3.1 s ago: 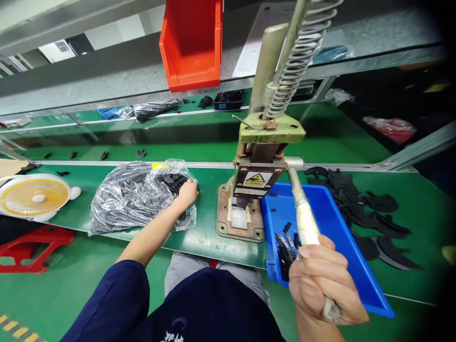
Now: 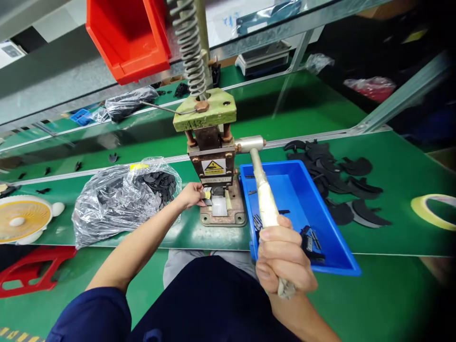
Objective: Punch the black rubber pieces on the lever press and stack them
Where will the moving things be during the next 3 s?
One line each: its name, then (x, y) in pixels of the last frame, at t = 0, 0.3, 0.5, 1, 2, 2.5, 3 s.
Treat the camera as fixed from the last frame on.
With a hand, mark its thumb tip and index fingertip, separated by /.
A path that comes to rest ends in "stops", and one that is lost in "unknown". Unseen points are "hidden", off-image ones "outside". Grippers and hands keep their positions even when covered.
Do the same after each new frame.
left hand: (211, 197)/(205, 194) (213, 196)/(206, 195) (214, 193)/(205, 196) (169, 185)/(172, 184) (172, 199)/(178, 199) (169, 198)/(175, 198) (177, 195)/(184, 192)

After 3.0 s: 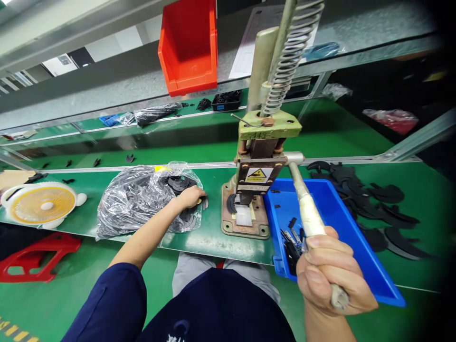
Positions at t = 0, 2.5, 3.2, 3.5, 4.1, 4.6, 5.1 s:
press lever with taped handle: (311, 217) (314, 217) (318, 215) (374, 209) (439, 179) stops
curved black rubber piece: (231, 203) hidden (235, 209) (232, 208) (227, 221) (227, 232) (229, 238)
curved black rubber piece: (204, 201) hidden (236, 204) (234, 203) (228, 216) (229, 228) (229, 235)
right hand: (304, 260)/(312, 276) (308, 267)/(316, 280) (318, 266)/(327, 275) (346, 232)/(438, 214) (234, 227)/(233, 233) (228, 240)/(228, 243) (229, 237)/(227, 233)

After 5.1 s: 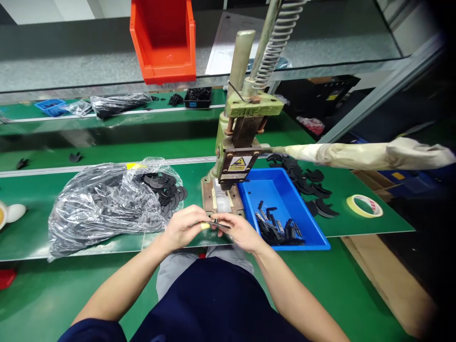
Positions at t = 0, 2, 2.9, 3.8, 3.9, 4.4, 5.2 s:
small black strip insert: hidden hidden (241, 224) (239, 226) (238, 224) (242, 233) (219, 191)
left hand: (207, 225)/(211, 225) (145, 154)/(138, 148) (234, 227)/(237, 226) (231, 228)/(236, 227) (231, 225)/(235, 226) (239, 233)/(245, 227) (218, 192)/(219, 194)
right hand: (218, 224)/(214, 222) (261, 213)/(260, 215) (248, 229)/(249, 225) (241, 230)/(243, 227) (240, 228)/(242, 225) (240, 222)/(240, 224) (273, 212)/(271, 221)

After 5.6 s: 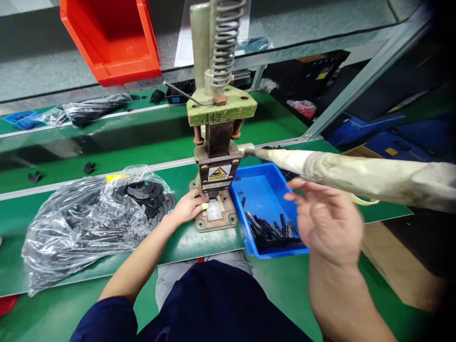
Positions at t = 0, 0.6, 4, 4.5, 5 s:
press lever with taped handle: (353, 173) (265, 208) hidden hidden (267, 204)
left hand: (207, 205)/(210, 202) (206, 207)/(210, 204) (206, 202)/(199, 201) unknown
right hand: (315, 205)/(314, 187) (272, 249)/(278, 260) unknown

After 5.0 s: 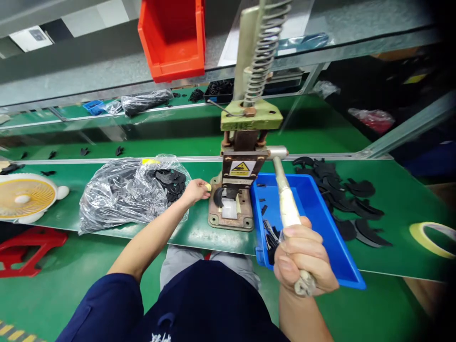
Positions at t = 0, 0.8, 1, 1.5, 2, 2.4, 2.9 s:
curved black rubber piece: hidden hidden hidden hidden hidden (167, 182) (190, 186)
left hand: (211, 188)/(208, 187) (180, 187)/(181, 186) (181, 190)/(183, 192) (182, 176)/(177, 172) (169, 181)/(171, 178) (166, 180)/(166, 182) (196, 193)/(196, 185)

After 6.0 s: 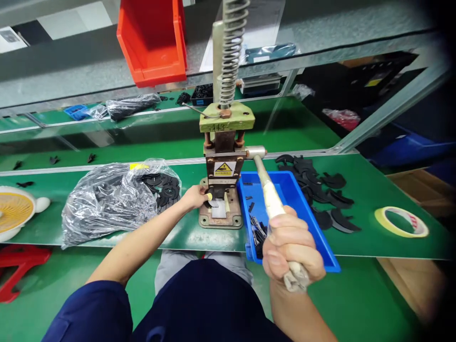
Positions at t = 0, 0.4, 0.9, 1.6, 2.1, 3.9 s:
press lever with taped handle: (279, 199) (352, 166) stops
curved black rubber piece: (212, 203) (205, 204) (193, 214) (199, 228) (186, 229) hidden
curved black rubber piece: (212, 199) (208, 198) (200, 207) (208, 221) (196, 224) hidden
left hand: (210, 198)/(207, 193) (212, 197)/(207, 192) (198, 214)/(200, 204) (196, 223)/(197, 219) (177, 226)/(185, 226) (190, 220)/(195, 215)

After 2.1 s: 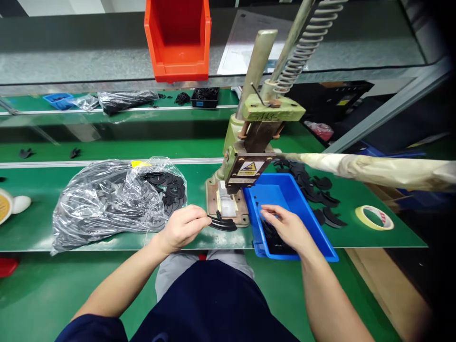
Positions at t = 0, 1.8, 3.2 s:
small black strip insert: hidden (224, 224) (229, 243)
left hand: (202, 224)/(212, 224) (214, 218)/(216, 213) (225, 238)/(223, 241)
right hand: (261, 215)/(258, 210) (228, 233)/(228, 228) (235, 247)/(231, 244)

